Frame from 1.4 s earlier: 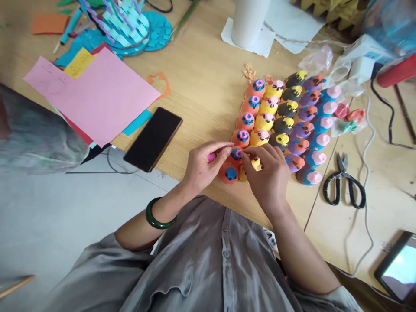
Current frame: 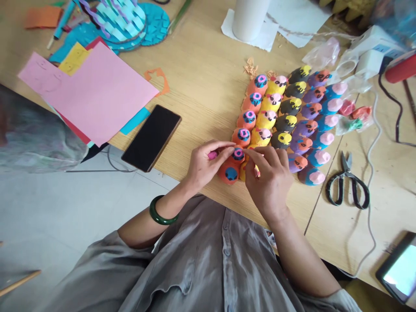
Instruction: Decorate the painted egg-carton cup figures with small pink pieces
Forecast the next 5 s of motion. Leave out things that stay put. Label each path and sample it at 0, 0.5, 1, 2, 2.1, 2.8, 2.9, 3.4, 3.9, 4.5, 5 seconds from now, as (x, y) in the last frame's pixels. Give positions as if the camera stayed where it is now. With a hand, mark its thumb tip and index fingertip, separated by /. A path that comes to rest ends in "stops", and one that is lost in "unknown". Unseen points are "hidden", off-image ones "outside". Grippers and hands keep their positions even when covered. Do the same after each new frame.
pink clay lump: (213, 155) (224, 174) (251, 203) (251, 196) (252, 199) (245, 198) (241, 198) (235, 200) (234, 205) (232, 205) (230, 205)
left hand: (236, 148)/(238, 146) (229, 158)/(244, 140) (260, 211)/(265, 195) (256, 200)/(254, 190) (256, 202)/(253, 189) (256, 201)/(253, 196) (252, 203)/(252, 196) (246, 201)/(255, 187) (259, 209)/(258, 198) (245, 199)/(255, 180) (258, 204)/(260, 202)
right hand: (253, 158)/(241, 151) (248, 182)/(247, 172) (257, 208)/(253, 204) (251, 201)/(247, 196) (251, 202)/(248, 198) (248, 207)/(249, 201) (248, 209)/(249, 206) (264, 208)/(260, 203) (263, 204)/(254, 208) (264, 206)/(258, 201) (265, 202)/(254, 212)

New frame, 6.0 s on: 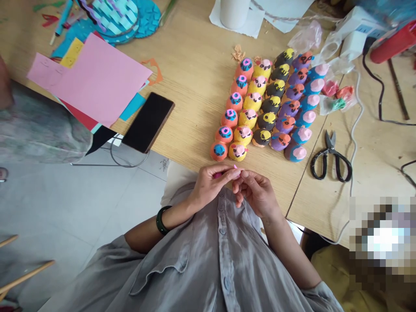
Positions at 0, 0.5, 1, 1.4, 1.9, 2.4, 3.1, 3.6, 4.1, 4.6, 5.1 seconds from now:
pink clay lump: (217, 175) (223, 176) (230, 176) (235, 177) (218, 177) (217, 176) (217, 177) (219, 181) (214, 176) stops
left hand: (241, 170)/(243, 170) (245, 179)/(244, 184) (242, 174)/(242, 184) (239, 170)/(239, 185) (240, 173)/(242, 181) (238, 173)/(240, 177) (236, 173)/(236, 175) (233, 175)/(235, 181) (234, 170)/(231, 182) (233, 171)/(236, 165) (234, 174)/(238, 173)
right hand: (242, 172)/(236, 183) (244, 177)/(237, 173) (246, 172)/(243, 172) (242, 173)/(240, 173) (243, 169)/(238, 172) (244, 171)/(244, 171) (240, 175)/(239, 175) (240, 177)/(235, 176) (236, 177)/(235, 170) (238, 172)/(238, 173) (237, 173)/(236, 172)

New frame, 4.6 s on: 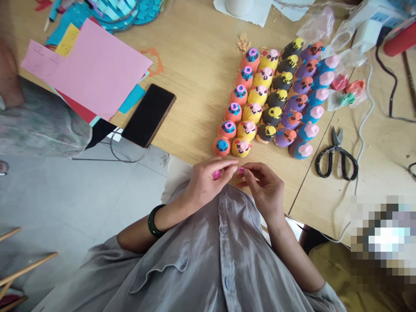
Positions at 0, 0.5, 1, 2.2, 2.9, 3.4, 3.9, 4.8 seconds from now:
pink clay lump: (216, 174) (217, 173) (217, 172) (216, 170) (211, 167) (195, 155) (200, 151) (203, 155)
small pink clay piece: (240, 171) (239, 170) (239, 170) (237, 168) (234, 163) (222, 144) stops
left hand: (237, 168)/(240, 162) (237, 171)/(242, 169) (238, 168)/(239, 169) (238, 165)/(238, 167) (233, 162)/(233, 164) (213, 144)/(217, 139) (221, 141)/(222, 139) (224, 148)/(225, 138)
right hand: (242, 169)/(242, 170) (241, 170)/(239, 169) (242, 170)/(238, 167) (237, 168)/(235, 175) (234, 162)/(233, 166) (224, 145)/(225, 150) (224, 144)/(226, 144) (231, 160)/(227, 147)

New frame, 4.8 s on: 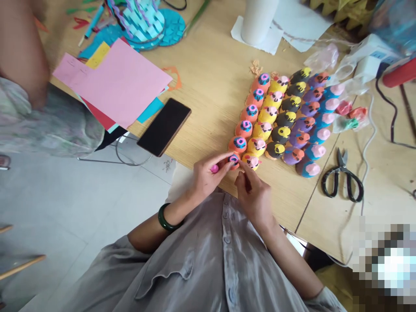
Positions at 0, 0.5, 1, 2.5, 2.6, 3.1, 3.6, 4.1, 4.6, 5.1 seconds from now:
orange egg-carton cup strip: (248, 121) (245, 117) (239, 114) (230, 93) stops
yellow egg-carton cup strip: (265, 122) (265, 122) (265, 122) (251, 129) (250, 131) (251, 132) (252, 129) (250, 130) (249, 128) (250, 126)
black egg-carton cup strip: (289, 113) (289, 113) (289, 113) (289, 113) (289, 113) (289, 113) (289, 113) (291, 117) (281, 135) (281, 132)
pink clay lump: (214, 168) (212, 164) (209, 163) (220, 174) (219, 174) (224, 177) (221, 175) (223, 174) (223, 171) (221, 197)
small pink clay piece: (233, 159) (215, 125) stops
left hand: (234, 163)/(236, 154) (231, 160)/(231, 147) (226, 158)/(224, 145) (239, 171)/(241, 161) (239, 171)/(240, 161) (242, 177)/(242, 159) (236, 176)/(241, 161) (238, 174)/(239, 159) (238, 172)/(240, 157) (228, 179)/(241, 168)
right hand: (240, 175)/(236, 162) (232, 171)/(229, 157) (230, 169)/(226, 155) (241, 183)/(242, 164) (248, 181)/(250, 165) (271, 171)/(264, 167) (274, 170)/(266, 166) (269, 153)/(293, 141) (258, 173)/(270, 160) (217, 203)/(218, 190)

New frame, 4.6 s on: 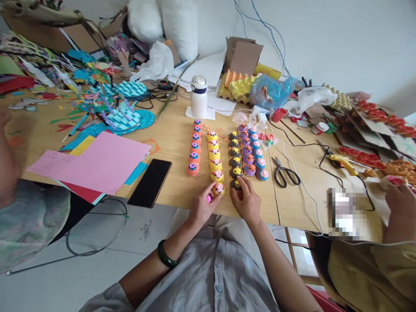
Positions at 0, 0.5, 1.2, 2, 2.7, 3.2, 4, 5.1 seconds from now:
pink clay lump: (209, 198) (214, 213) (224, 205) (223, 205) (219, 202) hidden hidden (208, 205)
small pink clay piece: hidden hidden hidden hidden (228, 203) (241, 192) (233, 200) (222, 200)
left hand: (220, 194)/(217, 182) (214, 196)/(220, 187) (226, 201)/(226, 204) (227, 199)/(228, 204) (227, 200)/(226, 203) (221, 199)/(220, 202) (225, 199)/(228, 198) (227, 201)/(224, 204)
right hand: (233, 189)/(236, 177) (213, 221)/(210, 208) (226, 208)/(225, 204) (227, 201)/(225, 204) (225, 208)/(223, 200) (242, 192)/(239, 192) (234, 195)/(231, 205) (229, 196)/(226, 211)

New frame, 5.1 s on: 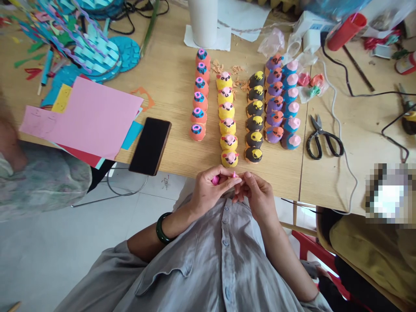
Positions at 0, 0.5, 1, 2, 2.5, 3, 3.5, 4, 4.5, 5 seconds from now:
pink clay lump: (216, 180) (232, 197) (228, 191) (219, 181) stops
small pink clay piece: (235, 175) hidden hidden (244, 181) (244, 175) (245, 176) (242, 174) (238, 173) stops
left hand: (241, 178)/(236, 179) (248, 188)/(261, 186) unknown
right hand: (244, 172)/(239, 188) (264, 160)/(244, 153) (267, 164)/(250, 133) (277, 163)/(254, 145) (242, 176)/(241, 175) (245, 175)/(246, 168) (249, 171)/(248, 171) (242, 173)/(242, 171) (242, 178)/(236, 171) (241, 178)/(237, 174)

